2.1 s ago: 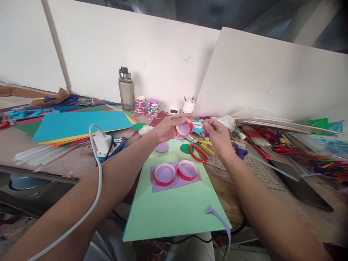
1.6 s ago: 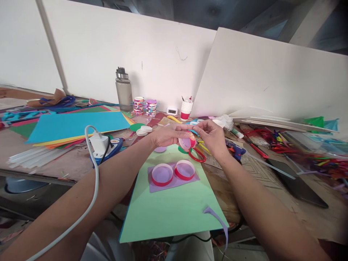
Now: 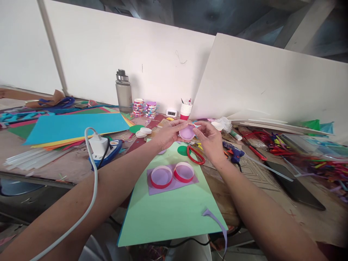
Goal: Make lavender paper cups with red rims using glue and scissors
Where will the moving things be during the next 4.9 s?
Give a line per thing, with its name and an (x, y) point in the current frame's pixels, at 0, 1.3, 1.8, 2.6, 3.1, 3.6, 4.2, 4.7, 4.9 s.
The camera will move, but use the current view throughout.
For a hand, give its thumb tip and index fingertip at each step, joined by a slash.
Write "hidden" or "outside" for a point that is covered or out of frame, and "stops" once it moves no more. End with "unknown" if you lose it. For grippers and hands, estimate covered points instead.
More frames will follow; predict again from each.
small lavender paper cup with red rim: (188, 132) (186, 135) (185, 136) (189, 136) (192, 133) stops
left hand: (192, 124)/(192, 125) (194, 129)/(189, 129) (193, 128)/(189, 131) (195, 135)/(192, 128) (185, 124)/(184, 122) (171, 113)/(172, 118) (191, 123)/(188, 127) (198, 146)/(194, 145) (194, 126)/(186, 140)

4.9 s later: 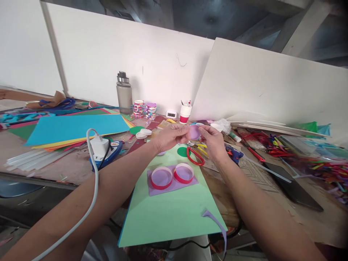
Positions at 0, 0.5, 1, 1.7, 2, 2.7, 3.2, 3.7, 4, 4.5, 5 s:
small lavender paper cup with red rim: (194, 133) (195, 132) (195, 131) (187, 134) (185, 136) (183, 138) (182, 139) (185, 136) (186, 135) (185, 138) (186, 138)
left hand: (194, 128)/(186, 142) (197, 131)/(188, 140) (200, 148)/(194, 156) (191, 125)/(187, 131) (191, 129)/(188, 133) (191, 133)/(184, 130) (188, 130)/(182, 127) (184, 118)/(179, 130) (191, 125)/(184, 131) (192, 131)/(187, 134) (193, 132)/(188, 134)
right hand: (198, 127)/(198, 128) (198, 127)/(198, 128) (199, 126)/(199, 127) (191, 129)/(190, 129) (189, 132)/(188, 131) (185, 134)/(187, 135) (185, 134)/(187, 136) (190, 131)/(192, 134) (190, 131)/(192, 134) (187, 134)/(188, 135) (188, 134)/(189, 134)

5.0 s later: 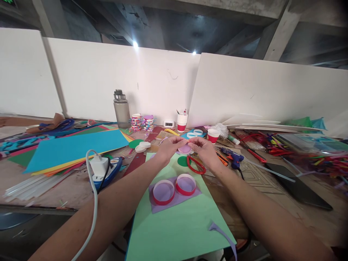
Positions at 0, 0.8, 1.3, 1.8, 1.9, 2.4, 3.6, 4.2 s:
left hand: (191, 141)/(187, 142) (192, 143)/(189, 146) (192, 142)/(187, 145) (192, 142)/(189, 143) (191, 141)/(188, 141) (189, 139)/(186, 137) (186, 133)/(186, 138) (183, 131)/(186, 136)

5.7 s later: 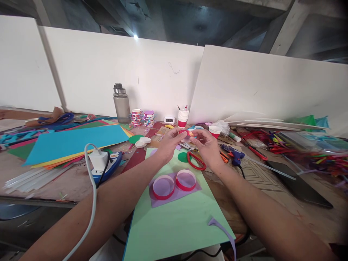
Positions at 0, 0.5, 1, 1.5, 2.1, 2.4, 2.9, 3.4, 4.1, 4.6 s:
small lavender paper cup with red rim: (186, 134) (187, 134) (188, 135) (188, 136) (187, 134) (188, 136) (190, 138) (193, 140) (196, 142) (197, 143)
left hand: (190, 132)/(188, 133) (189, 130)/(185, 130) (190, 133)/(185, 133) (191, 135)/(185, 133) (191, 132)/(187, 133) (189, 128)/(188, 135) (193, 132)/(190, 134) (198, 141)/(193, 136) (201, 144)/(198, 141) (202, 145)/(199, 141)
right hand: (190, 138)/(190, 134) (190, 138)/(192, 134) (189, 138)/(190, 135) (189, 138)/(190, 135) (191, 136)/(190, 133) (194, 133)/(192, 132) (195, 133)/(192, 135) (197, 136)/(198, 136) stops

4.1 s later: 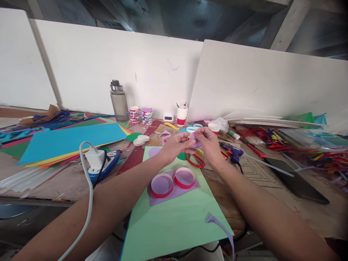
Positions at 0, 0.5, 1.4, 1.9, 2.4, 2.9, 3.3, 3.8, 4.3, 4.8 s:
small lavender paper cup with red rim: (195, 140) (195, 140) (191, 138) (191, 140) (186, 135) (185, 130) (184, 128) (188, 130) (187, 132) (186, 129)
left hand: (199, 142)/(196, 139) (200, 143)/(197, 139) (195, 140)/(192, 137) (191, 146)/(191, 139) (184, 139)/(184, 133) (185, 135)/(183, 124) (192, 135)/(185, 123) (190, 130)/(191, 131) (195, 140)/(188, 119) (189, 131)/(185, 128)
right hand: (195, 134)/(196, 135) (196, 136)/(195, 135) (192, 138)/(191, 134) (192, 136)/(193, 138) (187, 138)/(188, 135) (187, 134)/(188, 132) (191, 132)/(190, 128) (189, 133)/(190, 124) (192, 130)/(191, 128) (190, 132)/(190, 131)

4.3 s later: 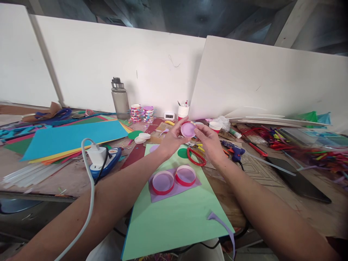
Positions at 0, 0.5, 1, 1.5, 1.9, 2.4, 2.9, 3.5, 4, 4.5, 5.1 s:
small lavender paper cup with red rim: (188, 130) (188, 127) (190, 132) (191, 131) (180, 124) (173, 122) (166, 114) (178, 121) stops
scissors with red and yellow handles: (195, 152) (195, 152) (195, 152) (195, 152) (195, 152) (192, 148) (195, 129) (195, 139) stops
left hand: (196, 138)/(190, 117) (190, 129)/(187, 126) (191, 129)/(187, 131) (187, 123)/(191, 128) (178, 116)/(180, 120) (167, 113)/(175, 119) (162, 109)/(163, 108) (175, 118)/(175, 115) (175, 116)/(175, 115) (174, 116)/(175, 118) (173, 114)/(173, 121)
right hand: (193, 128)/(192, 126) (191, 130)/(191, 129) (183, 138)/(188, 127) (184, 138)/(189, 126) (197, 127)/(196, 125) (193, 154)/(194, 149) (197, 142)/(196, 130) (197, 148)/(194, 134) (197, 148)/(194, 135) (198, 148)/(194, 135) (198, 144)/(196, 136)

